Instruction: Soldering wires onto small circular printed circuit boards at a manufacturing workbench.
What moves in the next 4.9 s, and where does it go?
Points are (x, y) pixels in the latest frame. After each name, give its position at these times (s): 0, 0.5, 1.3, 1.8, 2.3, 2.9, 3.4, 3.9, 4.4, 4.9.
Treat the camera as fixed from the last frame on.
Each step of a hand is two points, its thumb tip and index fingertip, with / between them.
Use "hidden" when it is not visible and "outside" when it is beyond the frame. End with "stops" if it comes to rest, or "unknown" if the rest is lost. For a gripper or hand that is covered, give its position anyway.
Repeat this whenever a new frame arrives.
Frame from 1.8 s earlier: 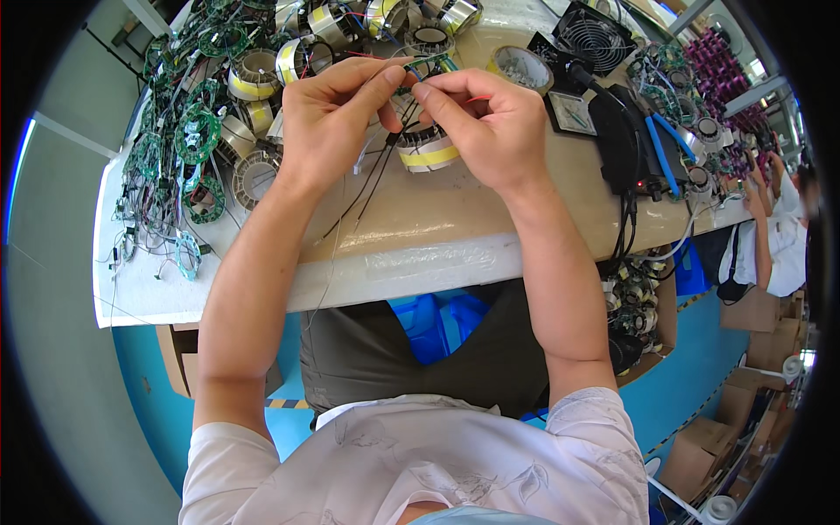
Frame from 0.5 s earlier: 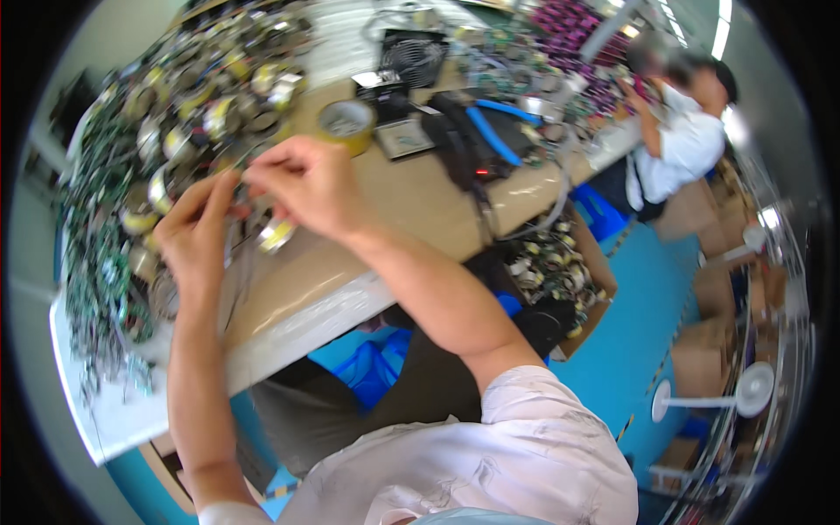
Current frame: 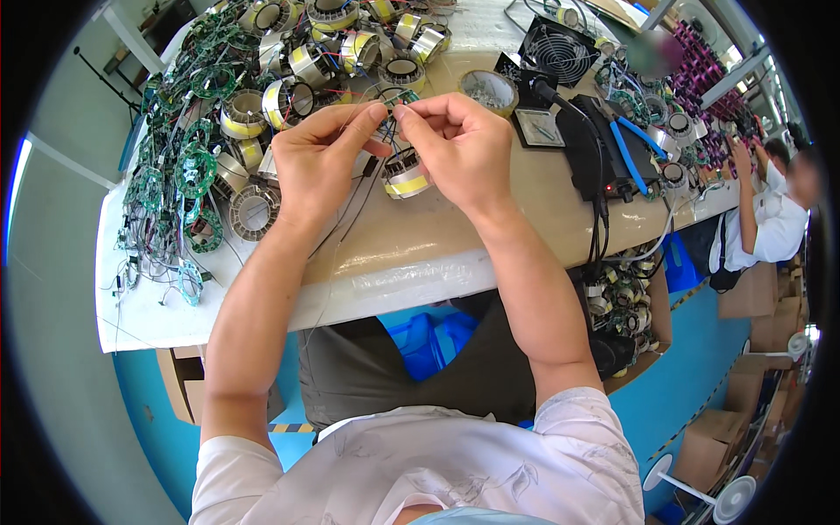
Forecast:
green ring-shaped circuit board with wires: (398, 101) (398, 102) (410, 125) (410, 133) (439, 118) (427, 119) (429, 122) (437, 122) stops
black-handled soldering iron: (553, 96) (553, 96) (553, 96) (553, 96) (553, 96) (553, 96) (553, 96) (553, 96) (556, 97) (579, 153)
thin solder wire: (328, 289) (330, 282) hidden hidden hidden (339, 237) (334, 262) (333, 279) stops
left hand: (378, 114)/(378, 107) (379, 115)/(381, 108) (389, 148)/(396, 134) (389, 150)/(397, 136) (425, 140)/(429, 107) (399, 114)/(395, 109) (396, 122)/(385, 120) (409, 129)/(402, 124) (413, 135)/(403, 132) (408, 134)/(397, 132)
right hand: (404, 113)/(408, 114) (406, 115)/(411, 116) (422, 153)/(429, 153) (421, 114)/(415, 115) (457, 112)/(447, 106) (451, 108)/(444, 99) (456, 112)/(448, 101) (455, 110)/(448, 101) (565, 93)/(551, 100) (597, 168)/(606, 165)

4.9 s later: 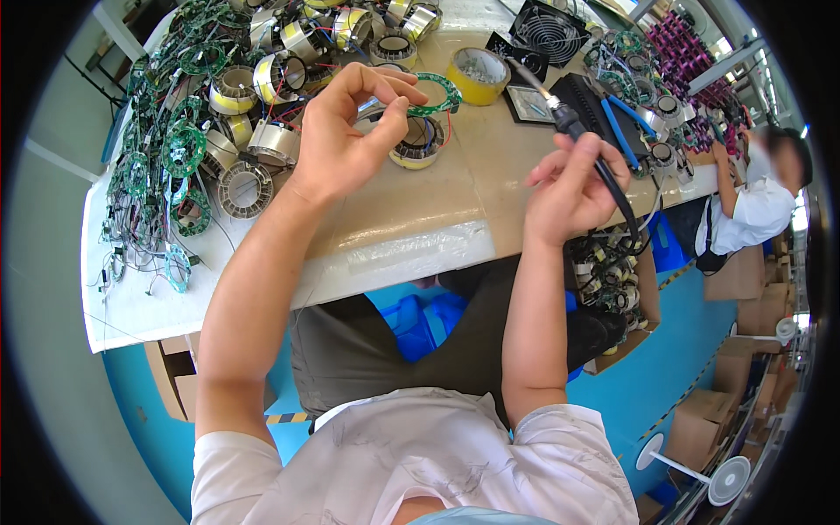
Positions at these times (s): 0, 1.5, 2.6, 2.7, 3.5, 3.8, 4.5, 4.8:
green ring-shaped circuit board with wires: (433, 93) (436, 95) (421, 107) (415, 106) (435, 99) stops
black-handled soldering iron: (572, 126) (502, 172) (471, 114) (459, 111) (541, 143) (540, 158) (529, 158) (530, 157)
thin solder wire: (324, 256) (334, 235) (338, 224) (335, 226) (341, 228) (345, 230) (354, 232) (353, 231)
right hand: (591, 141)/(599, 139) (506, 179)/(517, 166) (445, 120)/(450, 91) (434, 120)/(436, 91) (545, 156)/(544, 125) (569, 166)/(546, 141) (546, 162)/(539, 143) (546, 161)/(538, 143)

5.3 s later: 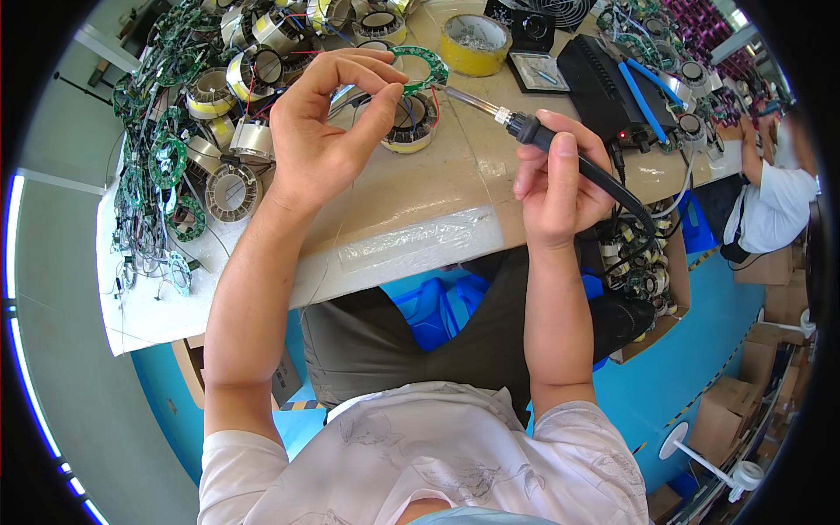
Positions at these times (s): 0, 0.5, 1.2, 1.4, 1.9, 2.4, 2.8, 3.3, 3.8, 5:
green ring-shaped circuit board with wires: (419, 68) (418, 70) (414, 69) (414, 68) (414, 69) (416, 70) (417, 69) (419, 71) (400, 82) (727, 21)
metal motor stator with yellow tape: (408, 123) (408, 123) (408, 123) (408, 123) (408, 123) (408, 123) (408, 123) (408, 123) (408, 123) (685, 69)
black-handled soldering iron: (535, 133) (534, 133) (536, 137) (535, 135) (527, 137) (521, 139) (537, 138) (582, 74) (546, 42) (546, 42)
thin solder wire: (341, 230) (341, 227) (330, 233) (330, 233) (331, 234) (332, 238) (334, 231) (298, 252) hidden hidden
left hand: (390, 94)/(385, 90) (389, 95)/(384, 91) (373, 95)/(364, 96) (374, 99)/(365, 97) (373, 102)/(364, 101) (374, 105)/(365, 103) (372, 101)/(363, 99) (382, 106)/(367, 102) (365, 109)/(357, 111) (338, 82)/(330, 90)
right hand: (556, 136)/(547, 114) (559, 136)/(545, 115) (574, 143)/(546, 115) (573, 143)/(546, 114) (563, 142)/(537, 114) (556, 145)/(532, 118) (574, 143)/(547, 116) (580, 66)/(575, 60) (440, 121)/(448, 110) (736, 34)/(732, 42)

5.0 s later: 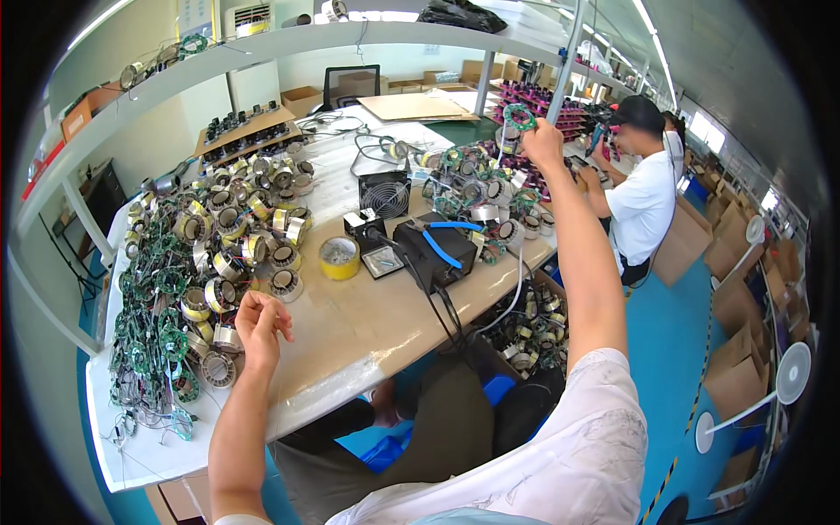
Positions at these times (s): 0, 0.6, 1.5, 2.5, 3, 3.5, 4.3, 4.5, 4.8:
thin solder wire: hidden (253, 347) (269, 446) hidden hidden (265, 427) (264, 405) (265, 405) (275, 430)
metal motor stator with yellow tape: (285, 285) (285, 285) (308, 314) (309, 316) (310, 316) (308, 310) (308, 310) (307, 309) (312, 324)
green ring-shaped circuit board with wires: hidden hidden hidden (107, 183) (262, 291) (294, 302) (262, 281) (267, 287) (288, 293)
left hand: (274, 298)/(270, 303) (306, 310)/(313, 299) (257, 282)/(255, 266) (101, 211)/(94, 193) (247, 282)/(259, 285) (294, 318)/(293, 311) (254, 286)/(251, 277) (261, 291)/(256, 281) (283, 301)/(278, 290)
right hand: (529, 123)/(530, 132) (367, 189)/(366, 183) (321, 322)/(318, 306) (312, 322)/(308, 309) (329, 325)/(320, 312) (303, 294)/(301, 285) (315, 273)/(304, 260) (323, 303)/(301, 288) (326, 319)/(306, 312)

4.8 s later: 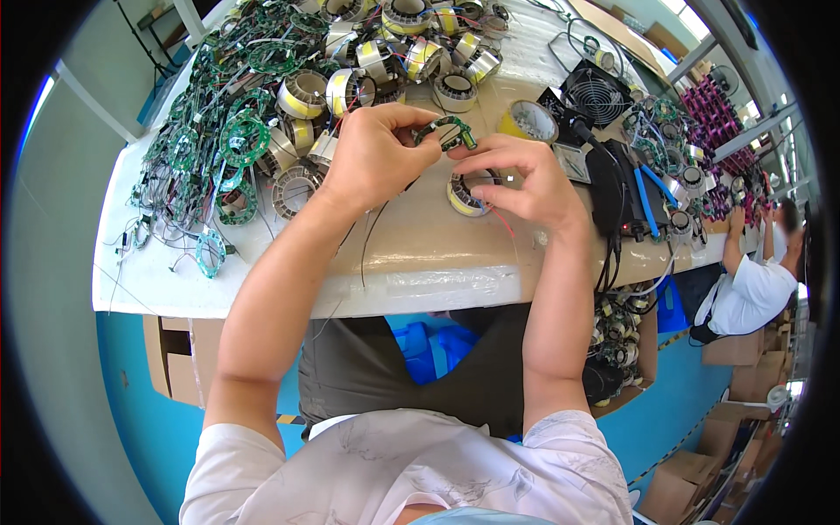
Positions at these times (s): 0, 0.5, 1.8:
thin solder wire: (337, 302) (337, 304) (349, 289)
right hand: (482, 191)/(463, 170) (450, 160)/(441, 149) (453, 142)/(451, 136)

